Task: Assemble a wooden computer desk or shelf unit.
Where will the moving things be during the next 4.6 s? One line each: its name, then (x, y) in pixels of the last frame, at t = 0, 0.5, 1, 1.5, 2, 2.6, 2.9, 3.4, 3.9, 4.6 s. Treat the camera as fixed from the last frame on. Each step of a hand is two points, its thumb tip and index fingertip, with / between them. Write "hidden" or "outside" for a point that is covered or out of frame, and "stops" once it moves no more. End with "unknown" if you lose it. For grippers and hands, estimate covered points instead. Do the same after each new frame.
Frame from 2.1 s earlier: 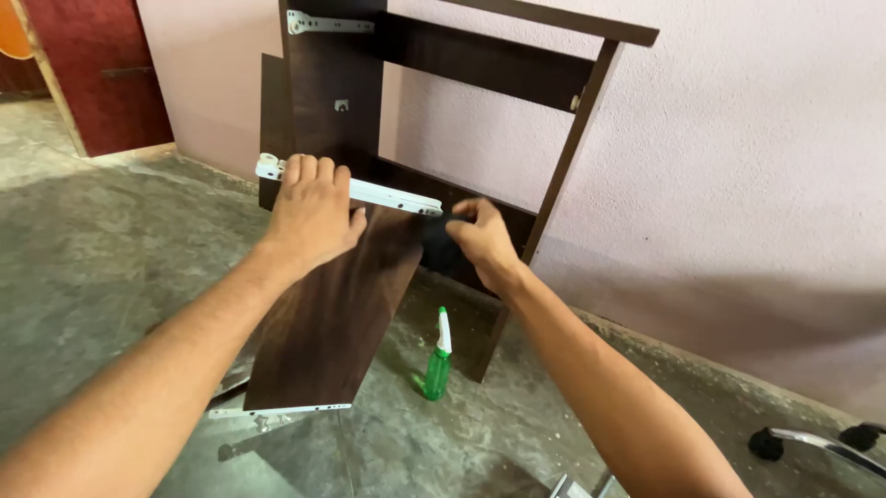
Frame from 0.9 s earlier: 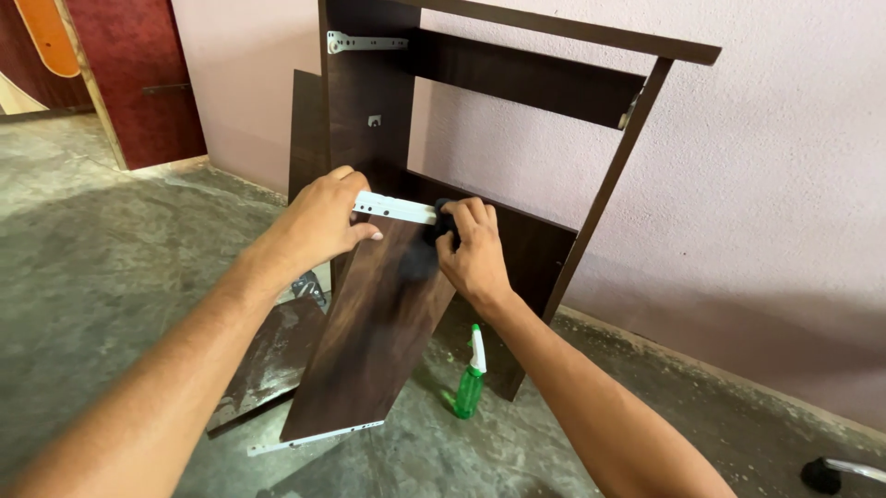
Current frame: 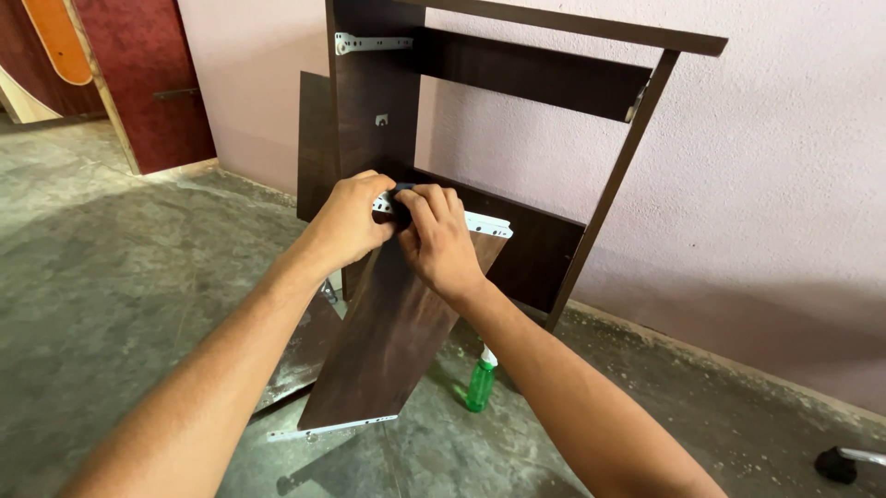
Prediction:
wooden keyboard tray with white slide rails: (390, 321) (384, 318) (379, 322) (375, 331) (379, 322) (386, 319) (387, 319) (401, 331) (396, 334) (389, 335)
dark blue cleaning cloth: (401, 205) (469, 214) (509, 209) (453, 219) (410, 220) (438, 279) (450, 226) (474, 212) (423, 222) (386, 288)
left hand: (394, 224)/(396, 192) (382, 228)/(378, 203) (382, 225)/(375, 199) (388, 189)/(385, 199) (391, 197)/(387, 195) (385, 197)/(379, 197) (383, 196)/(379, 197) (406, 203)/(408, 206) (408, 194)/(400, 205) (392, 193)/(391, 190)
right hand: (410, 231)/(399, 193) (477, 226)/(472, 200) (512, 214)/(522, 199) (401, 234)/(444, 207) (359, 274)/(394, 223) (415, 280)/(440, 273) (436, 221)/(445, 217) (466, 207)/(451, 209) (410, 286)/(399, 240) (399, 337)/(366, 302)

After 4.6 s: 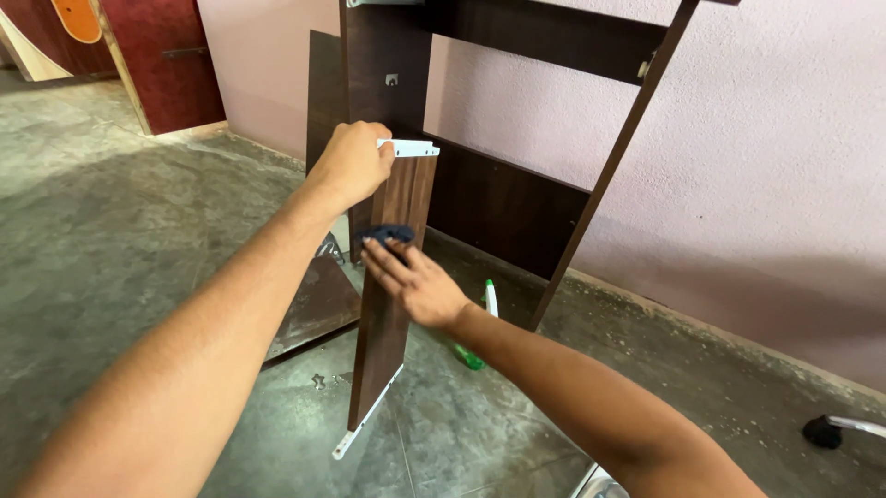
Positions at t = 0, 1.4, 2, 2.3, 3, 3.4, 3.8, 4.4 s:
wooden keyboard tray with white slide rails: (388, 284) (388, 273) (374, 276) (374, 271) (383, 268) (385, 267) (389, 263) (381, 265)
dark blue cleaning cloth: (386, 239) (417, 208) (390, 212) (393, 209) (430, 203) (418, 240) (422, 287) (400, 246)
left hand: (392, 144)/(392, 142) (393, 192)/(368, 173) (375, 207)/(366, 213) (370, 200)/(364, 220) (378, 212)/(364, 230) (378, 207)/(368, 226) (382, 204)/(370, 226) (370, 197)/(368, 204)
right hand: (397, 287)/(366, 251) (425, 218)/(431, 187) (386, 226)/(407, 192) (378, 232)/(395, 200) (433, 200)/(434, 185) (426, 231)/(421, 228) (404, 278)/(424, 283) (364, 284)/(387, 241)

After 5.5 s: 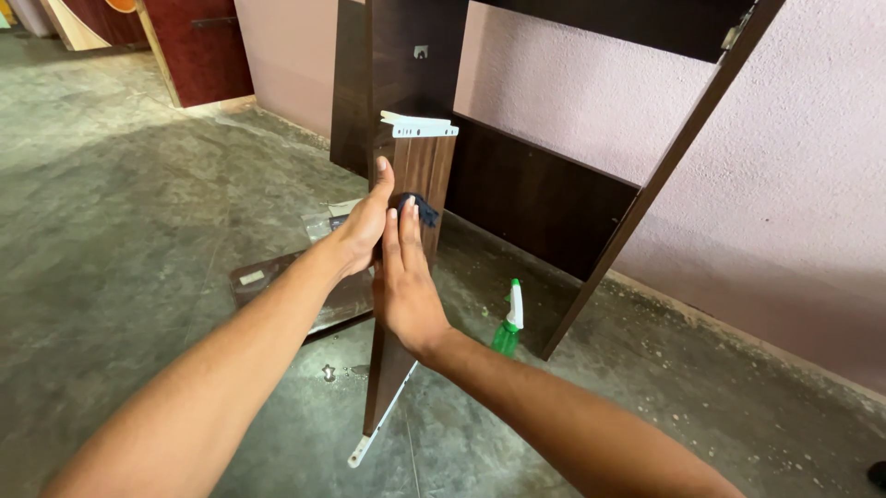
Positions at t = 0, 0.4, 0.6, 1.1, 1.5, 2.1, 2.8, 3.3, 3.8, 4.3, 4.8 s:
wooden keyboard tray with white slide rails: (399, 270) (400, 269) (401, 258) (401, 273) (418, 269) (416, 273) (404, 260) (402, 260) (405, 258) (402, 265) (398, 273)
dark blue cleaning cloth: (418, 210) (408, 250) (404, 278) (396, 334) (406, 329) (419, 299) (423, 281) (432, 296) (425, 329) (387, 317) (398, 332)
left hand: (380, 161)/(418, 193) (417, 183)/(413, 185) (414, 182)/(409, 179) (407, 184)/(399, 187) (429, 234)/(392, 222) (416, 249)/(409, 244) (384, 253)/(376, 264) (383, 250)/(375, 261) (388, 251)/(382, 263) (386, 248)/(384, 246) (386, 254)/(388, 240)
right hand: (384, 271)/(392, 210) (386, 310)/(390, 250) (379, 336)/(384, 283) (381, 387)/(379, 334) (405, 352)/(407, 321) (434, 295)/(431, 294) (395, 298)/(423, 271) (422, 301)/(442, 284) (406, 322)/(429, 322) (366, 351)/(396, 303) (374, 343)/(402, 317)

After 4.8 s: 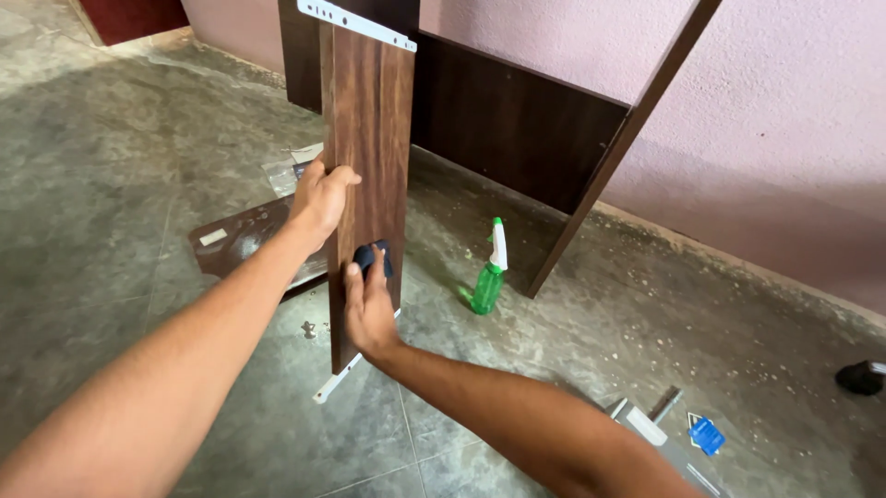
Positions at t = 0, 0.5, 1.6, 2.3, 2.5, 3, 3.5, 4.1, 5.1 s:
wooden keyboard tray with white slide rails: (368, 196) (375, 183) (362, 184) (367, 193) (363, 186) (355, 180) (368, 184) (369, 190) (375, 195)
dark blue cleaning cloth: (372, 259) (366, 224) (353, 334) (361, 335) (374, 319) (400, 297) (374, 338) (361, 347) (371, 365)
left hand: (353, 174)/(355, 161) (376, 145)/(375, 148) (351, 142)/(360, 147) (358, 145)/(358, 155) (351, 148)/(357, 150) (334, 146)/(340, 152) (356, 145)/(362, 150) (361, 153)/(365, 156) (371, 157)/(371, 154)
right hand: (347, 270)/(377, 244) (341, 242)/(371, 200) (339, 346)/(362, 320) (360, 348)/(367, 327) (371, 327)/(372, 316) (402, 296)/(397, 289) (377, 332)/(371, 334) (363, 340)/(360, 346) (363, 335)/(355, 349)

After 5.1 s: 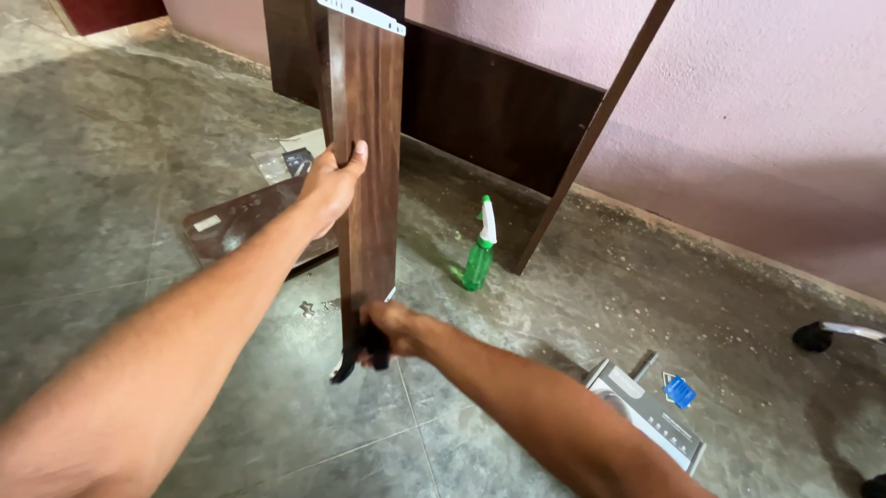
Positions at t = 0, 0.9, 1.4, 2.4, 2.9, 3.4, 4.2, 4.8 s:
wooden keyboard tray with white slide rails: (368, 180) (381, 205) (365, 192) (320, 168) (322, 171) (322, 164) (329, 170) (320, 164)
dark blue cleaning cloth: (368, 346) (395, 182) (412, 182) (401, 148) (396, 141) (391, 137) (395, 139) (370, 17)
left hand: (364, 142)/(362, 141) (397, 153)/(361, 138) (292, 146)/(280, 156) (225, 123)/(244, 144) (229, 126)/(256, 156) (232, 146)/(253, 160) (172, 53)/(199, 52) (220, 50)/(245, 37)
right hand: (359, 318)/(352, 332) (371, 192)/(394, 199) (387, 185)/(393, 172) (376, 153)/(384, 130) (380, 154)/(388, 116) (384, 147)/(384, 108) (390, 151)/(390, 116) (377, 40)/outside

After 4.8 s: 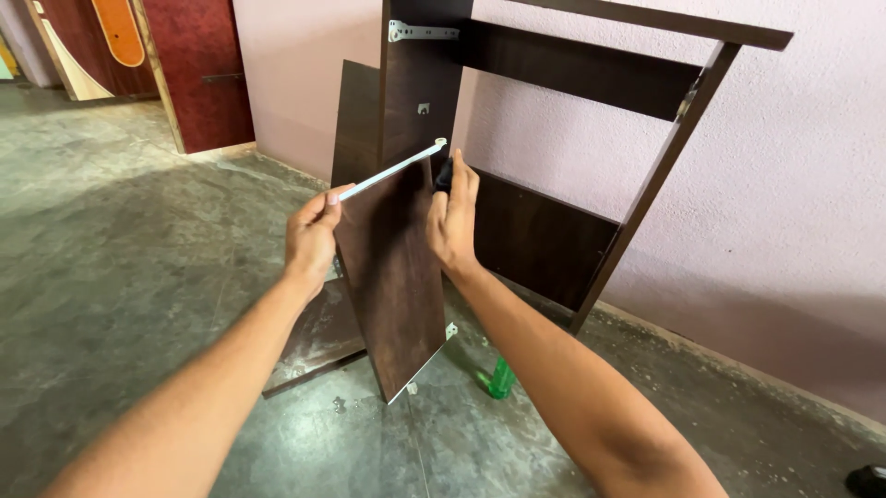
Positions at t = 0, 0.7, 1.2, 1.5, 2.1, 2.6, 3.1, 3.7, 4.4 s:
dark blue cleaning cloth: (444, 176) (403, 184) (406, 172) (384, 182) (331, 206) (323, 215) (423, 173) (425, 278) (452, 209)
left hand: (337, 195)/(354, 186) (339, 199)/(357, 196) (327, 202)/(346, 196) (336, 205)/(353, 199) (332, 223)/(331, 192) (338, 228)/(338, 197) (361, 220)/(360, 203) (371, 218)/(367, 206) (371, 221)/(370, 204)
right hand: (447, 190)/(462, 150) (380, 215)/(379, 171) (379, 206)/(383, 159) (426, 171)/(421, 160) (342, 217)/(323, 196) (354, 233)/(312, 211) (412, 198)/(432, 161) (440, 237)/(442, 242) (452, 214)/(461, 193)

